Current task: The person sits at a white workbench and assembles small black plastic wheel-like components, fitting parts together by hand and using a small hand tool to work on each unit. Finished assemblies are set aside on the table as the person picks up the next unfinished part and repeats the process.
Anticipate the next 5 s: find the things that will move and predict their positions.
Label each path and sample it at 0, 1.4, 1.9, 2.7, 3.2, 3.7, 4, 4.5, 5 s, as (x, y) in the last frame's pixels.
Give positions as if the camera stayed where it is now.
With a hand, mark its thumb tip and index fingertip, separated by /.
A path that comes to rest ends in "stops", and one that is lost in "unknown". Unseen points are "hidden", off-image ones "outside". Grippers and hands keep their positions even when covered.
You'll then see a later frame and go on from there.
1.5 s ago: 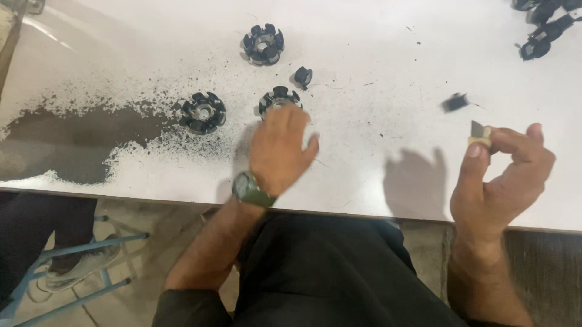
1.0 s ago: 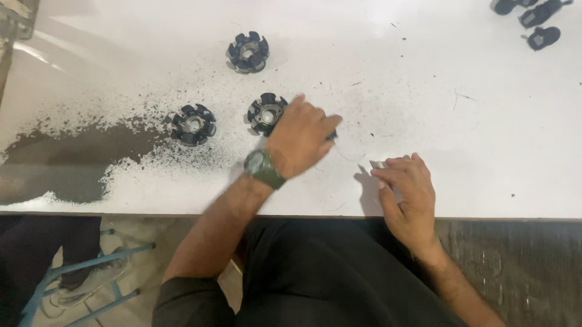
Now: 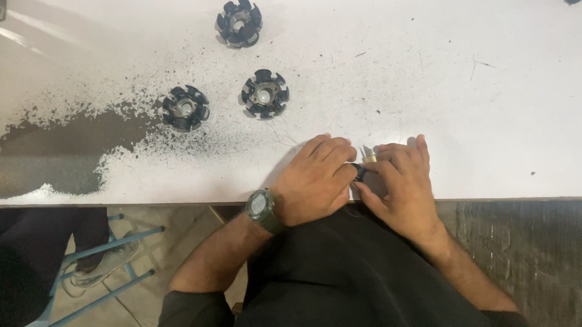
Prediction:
small blade with taped handle: (368, 155) (369, 192) (367, 193) (382, 152) (366, 159) (366, 160) (367, 161) (371, 185) (374, 198)
left hand: (346, 187)/(350, 173) (348, 188)/(349, 184) (345, 182)/(344, 178) (347, 183)/(343, 150) (338, 176)/(338, 170) (344, 190)/(343, 182) (343, 176)/(341, 171) (344, 185)/(338, 182) (349, 185)/(343, 184)
right hand: (361, 187)/(367, 165) (364, 192)/(367, 187) (365, 193)/(368, 193) (373, 179)/(375, 164) (360, 189)/(361, 167) (356, 189)/(362, 169) (358, 191)/(362, 171) (366, 193)/(373, 186) (367, 194)/(373, 190)

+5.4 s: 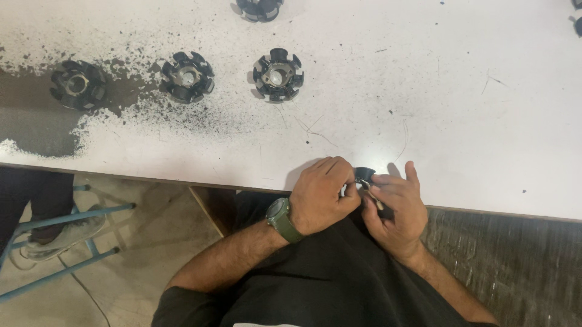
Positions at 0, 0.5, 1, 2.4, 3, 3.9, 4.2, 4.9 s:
small blade with taped handle: (374, 197) (438, 142) (440, 135) (361, 168) (362, 170) (360, 167) (369, 158) (366, 160)
small black coil bobbin: (363, 176) (418, 110) hidden hidden hidden hidden hidden hidden
black wheel-like stator: (277, 75) (277, 75) (277, 75) (339, 156) (340, 157) (344, 156) (340, 157) (338, 159)
left hand: (351, 183)/(344, 182) (346, 188)/(345, 184) (228, 173)/(225, 168) (338, 161)/(336, 151) (341, 166)/(338, 159) (339, 158)/(339, 149) (338, 153)/(336, 129) (331, 156)/(335, 149)
right hand: (367, 193)/(374, 191) (433, 144)/(439, 139) (445, 140)/(455, 133) (354, 170)/(362, 162) (355, 168)/(359, 161) (357, 166)/(356, 159) (362, 160)/(368, 155) (359, 162)/(366, 152)

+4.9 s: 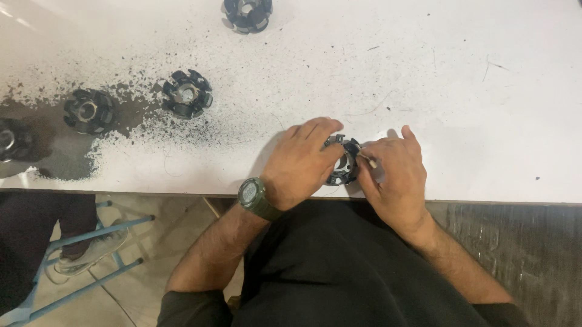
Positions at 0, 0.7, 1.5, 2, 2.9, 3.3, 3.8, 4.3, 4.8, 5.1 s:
small blade with taped handle: (368, 159) (362, 165) (362, 167) (361, 163) (429, 136) (408, 158) (376, 157) (368, 174) stops
black wheel-like stator: (339, 160) (344, 163) (345, 163) (347, 166) (446, 110) stops
black wheel-like stator: (246, 13) (246, 13) (246, 13) (246, 13) (300, 84) (343, 159) (341, 159) (346, 166) stops
left hand: (333, 158)/(336, 151) (335, 153)/(333, 144) (331, 161)/(330, 152) (334, 168)/(336, 161) (305, 117)/(301, 67) (363, 192)/(343, 133) (326, 149)/(320, 133) (344, 170)/(343, 159) (344, 174)/(343, 168) (348, 170)/(344, 165)
right hand: (362, 161)/(367, 151) (356, 166)/(358, 157) (357, 167)/(360, 160) (359, 163)/(361, 159) (429, 141)/(435, 133) (409, 162)/(419, 155) (380, 164)/(386, 156) (365, 177)/(373, 168) (362, 178)/(366, 167) (362, 176)/(366, 167)

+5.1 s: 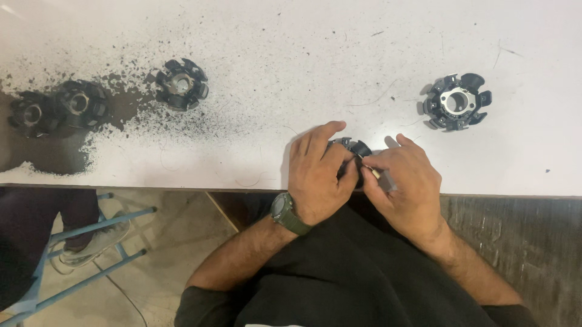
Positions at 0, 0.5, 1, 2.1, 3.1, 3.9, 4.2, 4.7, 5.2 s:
small blade with taped handle: (371, 169) (369, 169) (378, 160) (365, 170) (405, 146) (441, 137) (395, 166) (374, 175) (374, 171)
black wheel-like stator: (349, 162) (351, 161) (349, 166) (348, 167) (384, 146) (441, 117) stops
black wheel-like stator: (181, 84) (181, 84) (181, 84) (181, 84) (181, 84) (350, 159) stops
left hand: (350, 163)/(346, 157) (347, 162)/(343, 158) (343, 161)/(342, 142) (334, 163)/(336, 154) (289, 116)/(257, 76) (372, 185)/(345, 126) (361, 180)/(360, 150) (347, 164)/(345, 154) (352, 161)/(348, 154)
right hand: (365, 169)/(369, 160) (365, 171)/(370, 162) (372, 161)/(378, 155) (359, 172)/(365, 163) (393, 144)/(402, 137) (439, 140)/(450, 138) (394, 168)/(404, 159) (367, 173)/(372, 164) (369, 169)/(373, 162)

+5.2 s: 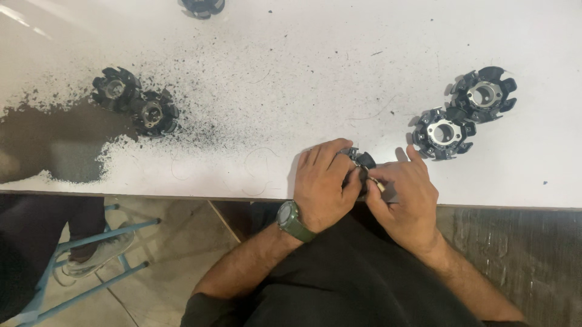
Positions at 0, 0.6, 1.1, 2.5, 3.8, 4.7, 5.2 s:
small blade with taped handle: (376, 183) (372, 180) (383, 174) (372, 178) (403, 128) stops
black wheel-like stator: (355, 172) (357, 169) (355, 173) (354, 175) (396, 133) stops
left hand: (355, 173)/(351, 166) (352, 172)/(349, 165) (352, 171)/(343, 155) (344, 171)/(345, 160) (352, 185)/(337, 146) (302, 124)/(300, 104) (284, 168)/(285, 138)
right hand: (371, 181)/(375, 174) (372, 181)/(373, 175) (378, 171)/(383, 166) (366, 179)/(369, 173) outside (413, 181)/(430, 187) (359, 201)/(359, 176)

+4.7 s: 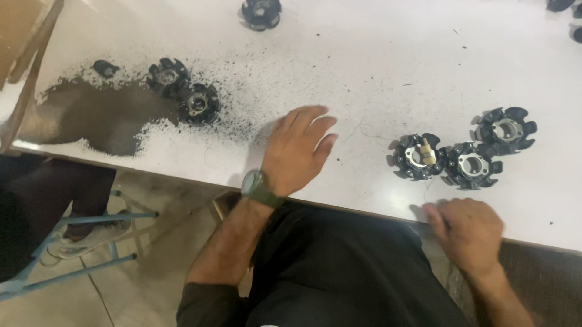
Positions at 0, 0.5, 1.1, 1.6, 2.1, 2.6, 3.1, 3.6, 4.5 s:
small blade with taped handle: (427, 153) (427, 153) (427, 153) (427, 153) (427, 153) (506, 167) outside outside outside
black wheel-like stator: (505, 131) (505, 131) (505, 131) (505, 131) (505, 131) (505, 131) (505, 131) (514, 128) outside
black wheel-like stator: (471, 165) (471, 165) (471, 165) (471, 165) (471, 165) (471, 165) (475, 175) (521, 125) outside
black wheel-like stator: (419, 157) (419, 157) (419, 157) (419, 157) (419, 157) (420, 159) (472, 170) (523, 121) outside
left hand: (335, 136)/(336, 118) (306, 176)/(311, 148) (313, 173)/(287, 124) (293, 194)/(282, 196) (266, 237)/(261, 233) (425, 187)/(442, 117) (472, 199)/(493, 142) (506, 156)/(545, 98) (558, 200)/outside
right hand: (425, 207)/(440, 215) (374, 216)/(378, 192) (451, 218)/(424, 187) (450, 207)/(420, 195) (527, 192)/(515, 183) (501, 176)/(501, 183) outside/(575, 233) outside/(580, 235) outside

